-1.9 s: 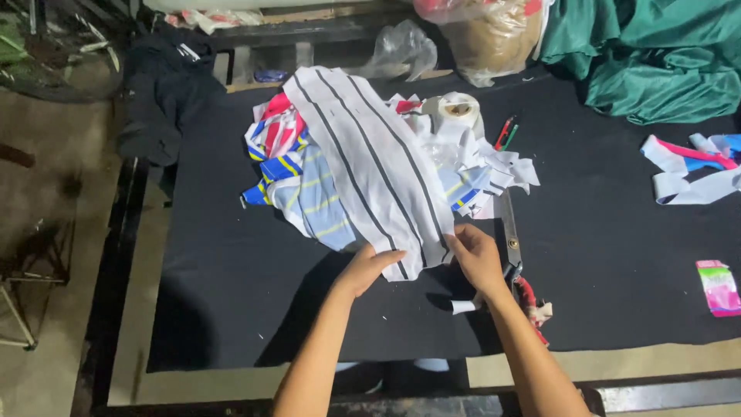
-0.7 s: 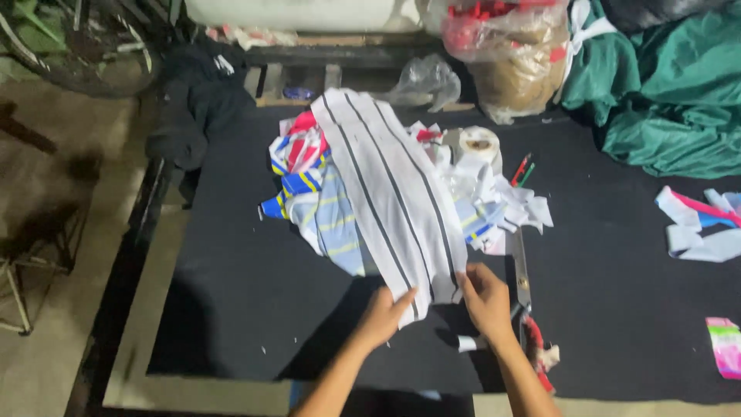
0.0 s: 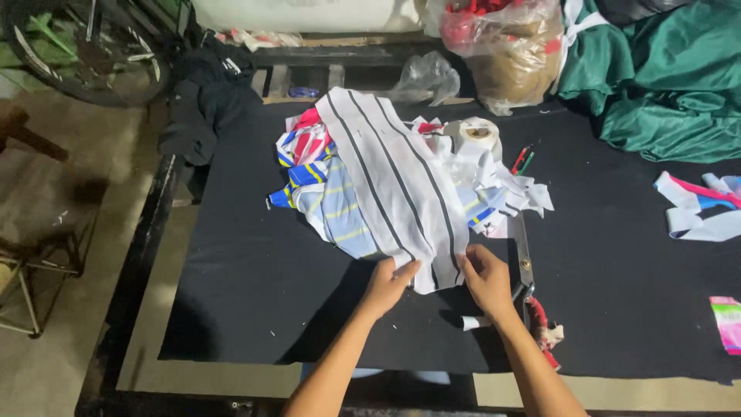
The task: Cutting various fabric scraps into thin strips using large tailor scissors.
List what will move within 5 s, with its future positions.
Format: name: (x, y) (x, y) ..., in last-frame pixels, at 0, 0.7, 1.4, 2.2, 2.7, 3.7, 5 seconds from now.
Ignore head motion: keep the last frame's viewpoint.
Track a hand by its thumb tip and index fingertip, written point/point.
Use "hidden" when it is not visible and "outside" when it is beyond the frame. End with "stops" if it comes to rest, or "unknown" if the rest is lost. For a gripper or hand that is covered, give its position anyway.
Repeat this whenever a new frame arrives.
white fabric with black stripes: (394, 188) (396, 183) (386, 175) (380, 166) (380, 163) (384, 169) (382, 177)
large tailor scissors: (527, 279) (527, 279) (527, 271) (504, 303) (448, 352) (436, 333) (448, 322)
light blue fabric with yellow stripes: (343, 214) (343, 214) (343, 214) (335, 200) (331, 207) stops
left hand: (420, 260)/(408, 276) (420, 234)/(415, 242) (392, 238)/(398, 233) (366, 227)/(378, 218) (387, 213)/(383, 201) (398, 260)/(403, 238) (408, 281)/(410, 263)
right hand: (462, 255)/(460, 256) (463, 252)/(460, 248) (506, 314)/(530, 305) (530, 337)/(500, 340) (449, 397)/(447, 404) (451, 397)/(439, 393) (438, 358)/(434, 358)

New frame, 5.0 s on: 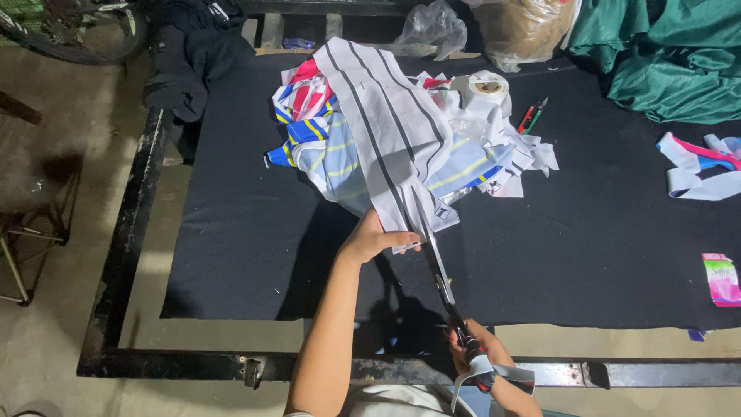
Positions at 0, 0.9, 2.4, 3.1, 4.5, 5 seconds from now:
right hand: (436, 323)/(432, 323) (449, 348)/(447, 346) (467, 353)/(463, 352) (461, 341)/(459, 346) (458, 343)/(459, 348) (467, 339)/(465, 353)

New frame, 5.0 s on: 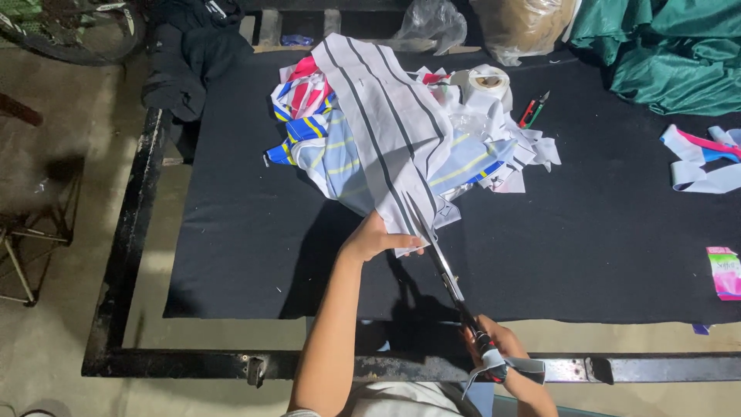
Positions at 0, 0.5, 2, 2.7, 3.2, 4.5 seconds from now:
white fabric with black stripes: (391, 131) (392, 129) (419, 190) (427, 131) (424, 131) (394, 126)
large tailor scissors: (452, 286) (490, 301) (539, 249) stops
left hand: (420, 245)/(423, 206) (417, 240)/(421, 197) (431, 279)/(434, 269) (408, 161)/(393, 171) (416, 195)/(402, 196) (399, 185)/(395, 194)
right hand: (471, 333)/(469, 347) (506, 349)/(501, 345) (459, 255)/(451, 251) (441, 168)/(469, 149) (445, 195)/(456, 176) (467, 177)/(477, 167)

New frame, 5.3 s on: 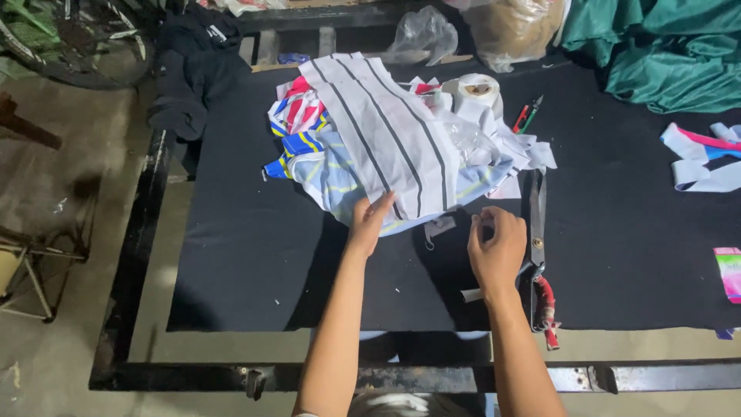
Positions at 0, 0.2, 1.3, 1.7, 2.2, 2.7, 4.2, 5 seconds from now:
large tailor scissors: (537, 255) (537, 255) (537, 255) (537, 255) (530, 249) (523, 248) (399, 272) (407, 239)
left hand: (397, 191)/(389, 195) (401, 183)/(378, 190) (396, 186)/(385, 193) (397, 184)/(378, 191) (385, 188)/(375, 189) (377, 185)/(384, 186) (367, 177)/(368, 183) (380, 186)/(385, 178)
right hand: (479, 217)/(482, 212) (490, 216)/(498, 212) (486, 224)/(521, 201) (485, 225)/(523, 204) (508, 278)/(533, 284) (507, 282)/(523, 271) (402, 322)/(391, 307) (412, 289)/(401, 281)

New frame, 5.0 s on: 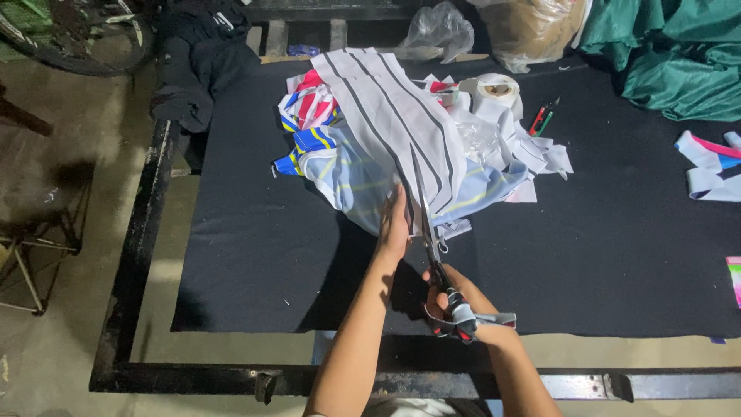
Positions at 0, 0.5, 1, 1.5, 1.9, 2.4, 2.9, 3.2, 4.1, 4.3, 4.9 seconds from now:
left hand: (398, 187)/(400, 178) (391, 182)/(391, 184) (388, 182)/(399, 200) (390, 182)/(402, 192) (395, 178)/(408, 185) (394, 180)/(404, 184) (394, 182)/(402, 184) (393, 182)/(400, 182) (393, 184)/(396, 181) stops
right hand: (439, 297)/(423, 287) (438, 287)/(422, 282) (434, 296)/(423, 289) (434, 294)/(421, 291) (429, 294)/(420, 292) (429, 295)/(419, 289) (428, 293)/(420, 285) (427, 289)/(419, 285) (427, 286)/(422, 283) (427, 288)/(421, 285) (423, 292)/(421, 289)

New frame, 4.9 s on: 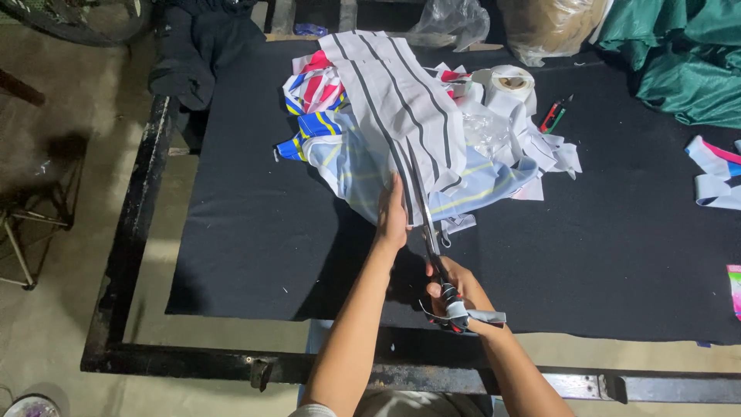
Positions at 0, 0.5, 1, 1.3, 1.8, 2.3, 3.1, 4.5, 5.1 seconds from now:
white fabric with black stripes: (402, 112) (398, 114) (397, 115) (397, 119) (401, 129) (440, 200) (474, 62) (437, 145) (437, 145)
large tailor scissors: (432, 242) (458, 300) (559, 258) (567, 254) (553, 260) (560, 266) stops
left hand: (396, 177)/(396, 170) (384, 174)/(398, 177) (384, 175)/(394, 182) (394, 173)/(412, 167) (413, 195)/(424, 216) (446, 320)/(460, 328) (449, 79)/(424, 96) (426, 185)/(418, 193) (428, 183)/(422, 190)
right hand: (424, 286)/(421, 282) (481, 351)/(455, 340) (523, 290)/(546, 295) (535, 283)/(569, 279) (519, 297)/(568, 279) (494, 294)/(477, 292) (521, 50)/(520, 50) (490, 220)/(492, 197) (491, 220)/(498, 206)

